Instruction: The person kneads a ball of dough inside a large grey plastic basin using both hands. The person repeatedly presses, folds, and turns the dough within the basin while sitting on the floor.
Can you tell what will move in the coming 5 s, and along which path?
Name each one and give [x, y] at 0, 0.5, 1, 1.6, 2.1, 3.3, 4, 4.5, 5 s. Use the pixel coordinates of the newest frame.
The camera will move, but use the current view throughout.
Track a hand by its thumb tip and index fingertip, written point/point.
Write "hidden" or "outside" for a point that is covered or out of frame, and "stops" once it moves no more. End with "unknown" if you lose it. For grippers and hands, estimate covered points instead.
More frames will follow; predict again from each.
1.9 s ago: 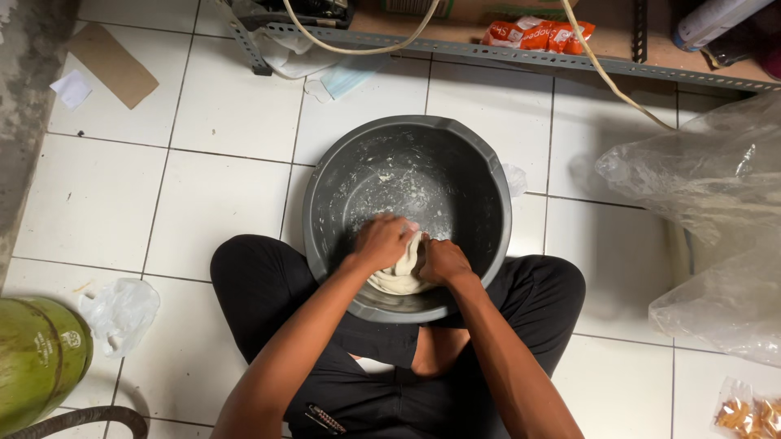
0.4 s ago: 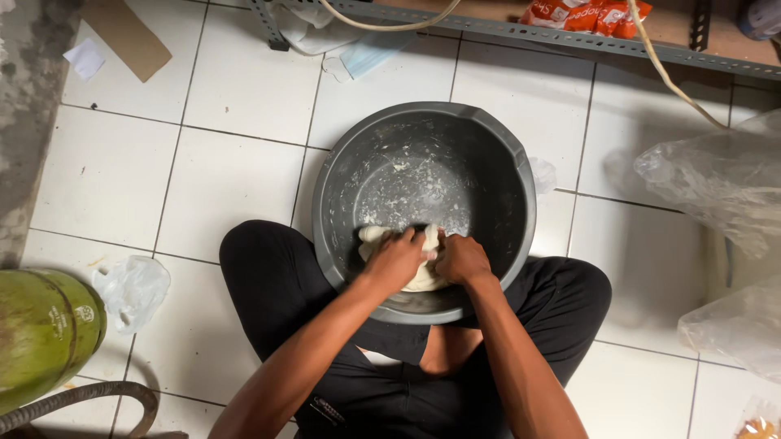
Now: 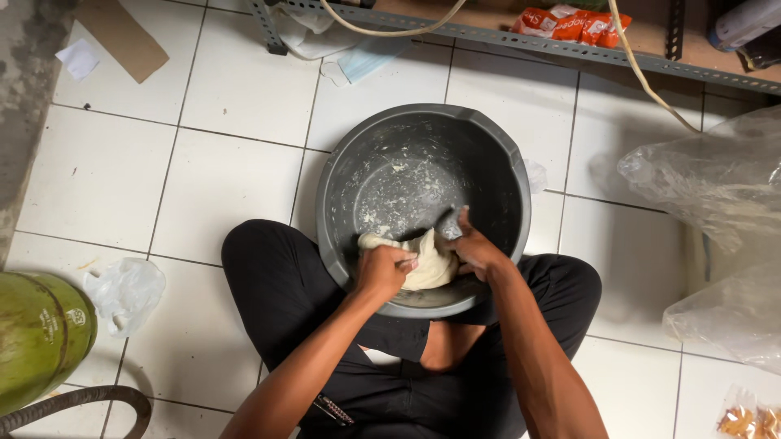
ball of pale dough: [412, 260] [411, 254] [402, 259] [408, 261] [400, 248] [410, 250] [410, 257] [410, 253] [409, 243]
left hand: [414, 264]/[416, 255] [411, 243]/[382, 219] [397, 254]/[385, 227] [390, 250]/[383, 222] [369, 227]/[372, 228] [421, 225]/[399, 208] [422, 224]/[403, 209] [434, 214]/[421, 224] [423, 180]/[417, 200]
right hand: [442, 240]/[459, 211] [406, 232]/[436, 224] [412, 257]/[423, 246] [368, 274]/[410, 221] [375, 238]/[410, 233] [425, 268]/[448, 232] [433, 265]/[448, 231] [424, 261]/[445, 229] [429, 255]/[447, 227]

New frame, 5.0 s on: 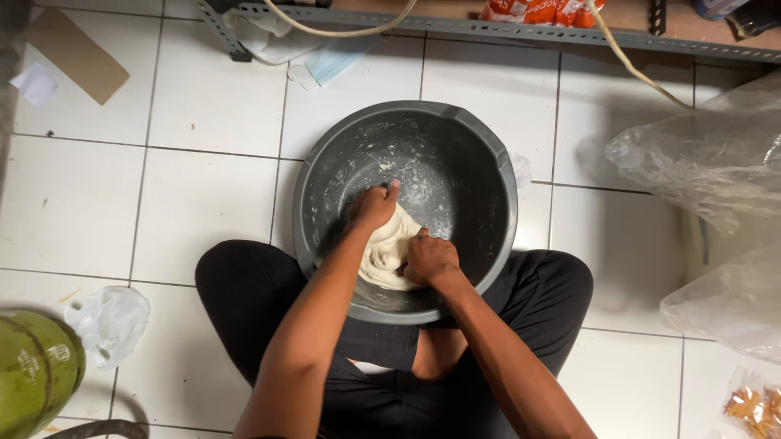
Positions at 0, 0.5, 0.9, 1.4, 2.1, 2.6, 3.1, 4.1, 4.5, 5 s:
ball of pale dough: [389, 250] [383, 263] [385, 267] [384, 253] [388, 259] [393, 268] [388, 264] [393, 252] [390, 256] [391, 267]
left hand: [397, 183]/[394, 204] [402, 296]/[396, 275] [412, 234]/[394, 235] [411, 207]/[396, 228] [399, 246]/[391, 230] [393, 251]/[378, 239] [418, 221]/[402, 245] [407, 223]/[382, 191] [363, 264]/[360, 227] [353, 261]/[366, 227]
right hand: [410, 261]/[428, 229] [412, 263]/[424, 241] [407, 260]/[423, 243] [399, 269]/[423, 234] [411, 262]/[419, 251] [412, 270]/[420, 256] [404, 274]/[418, 251] [407, 229]/[434, 209] [384, 242]/[391, 217] [376, 291]/[379, 285]

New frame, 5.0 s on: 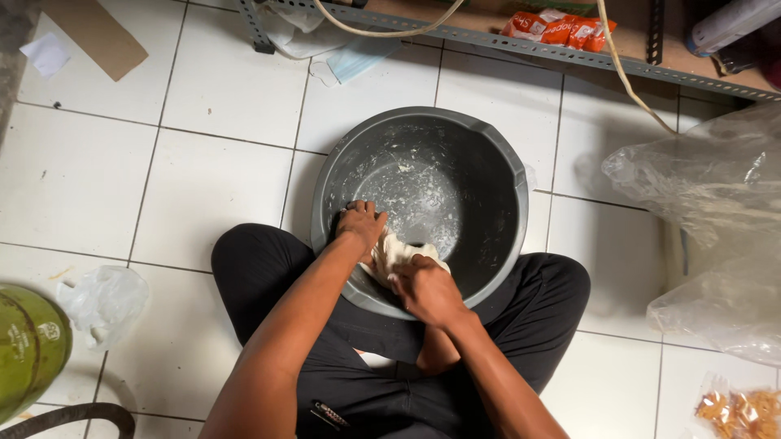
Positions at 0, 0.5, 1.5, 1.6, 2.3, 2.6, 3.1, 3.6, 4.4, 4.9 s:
ball of pale dough: [403, 261] [393, 253] [390, 241] [391, 241] [398, 246] [398, 244] [402, 254] [409, 258] [403, 246] [402, 259]
left hand: [361, 255]/[376, 223] [357, 243]/[369, 224] [375, 233]/[361, 213] [375, 230]/[365, 219] [377, 242]/[378, 241] [402, 208]/[390, 194] [410, 252]/[407, 236] [417, 240]/[420, 225] [424, 195]/[414, 208] [403, 277]/[404, 258]
right hand: [394, 281]/[395, 276] [365, 248]/[397, 228] [398, 270]/[421, 211] [398, 269]/[424, 213] [401, 267]/[426, 220] [401, 265]/[430, 219] [411, 264]/[429, 222] [427, 275]/[435, 225] [424, 261]/[435, 231] [431, 263]/[430, 255]

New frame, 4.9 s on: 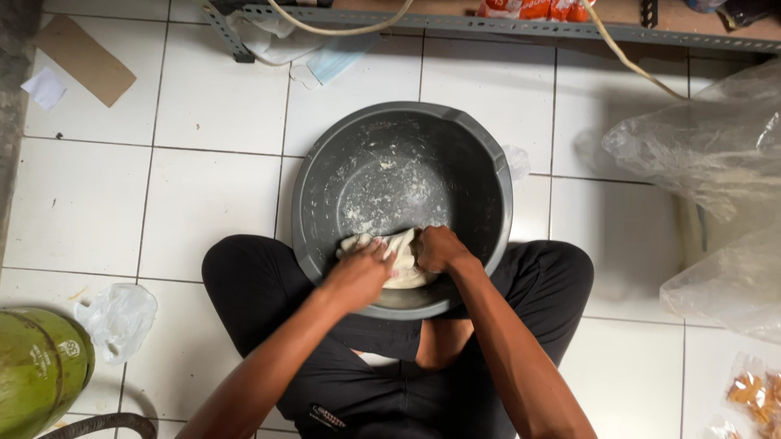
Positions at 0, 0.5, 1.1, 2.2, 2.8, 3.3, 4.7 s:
left hand: [391, 277]/[393, 258] [407, 246]/[391, 196] [417, 202]/[402, 218] [401, 236]/[387, 227] [418, 206]/[399, 225] [411, 188]/[399, 202] [361, 227]/[364, 218]
right hand: [422, 261]/[422, 252] [420, 261]/[421, 253] [418, 259]/[424, 233] [418, 252]/[418, 247] [420, 258]/[423, 244] [417, 253]/[425, 232] [372, 275]/[372, 266]

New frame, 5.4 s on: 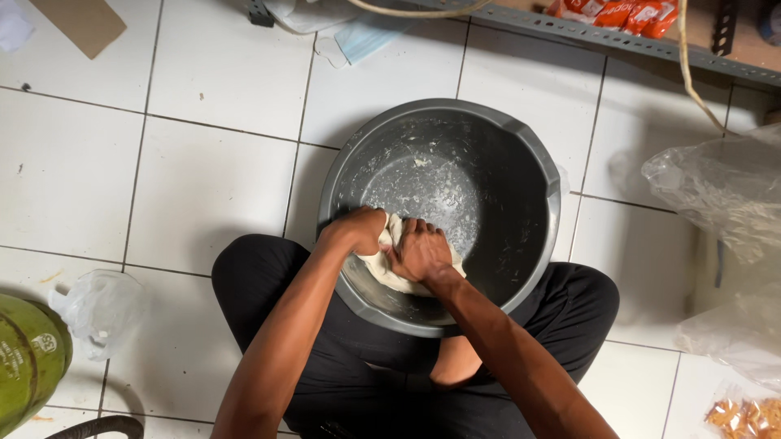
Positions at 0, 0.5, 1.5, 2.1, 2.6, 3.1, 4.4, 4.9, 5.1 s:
ball of pale dough: [405, 255] [400, 260] [399, 261] [404, 256] [406, 260] [405, 259] [399, 259] [390, 250] [393, 248]
left hand: [371, 254]/[373, 232] [394, 236]/[375, 227] [394, 237]/[384, 224] [392, 236]/[386, 227] [387, 238]/[386, 229] [387, 237]/[386, 227] [384, 228]/[381, 228] [400, 224]/[395, 215] [409, 261]/[387, 226]
right hand: [383, 250]/[410, 231] [394, 232]/[418, 231] [422, 294]/[431, 253] [412, 291]/[456, 258] [411, 271]/[429, 268] [394, 259]/[422, 282] [393, 327]/[380, 220] [397, 216]/[424, 215] [402, 203]/[430, 219]

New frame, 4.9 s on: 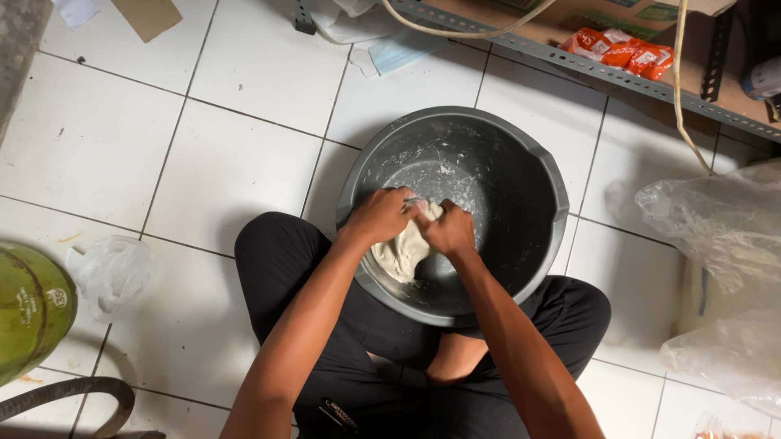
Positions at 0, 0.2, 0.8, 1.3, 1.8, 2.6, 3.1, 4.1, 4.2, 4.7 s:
left hand: [418, 211]/[413, 205] [420, 251]/[401, 220] [398, 224]/[395, 221] [412, 182]/[387, 190] [418, 190]/[400, 204] [417, 170]/[397, 190] [410, 172]/[392, 182] [429, 245]/[417, 236] [431, 260]/[419, 248] [462, 234]/[454, 222]
right hand: [411, 212]/[435, 216] [418, 197]/[440, 219] [396, 239]/[406, 201] [407, 184]/[424, 200] [419, 278]/[418, 236] [383, 230]/[390, 189] [391, 213]/[405, 204] [438, 246]/[451, 246] [431, 252]/[448, 247] [441, 274]/[443, 258]

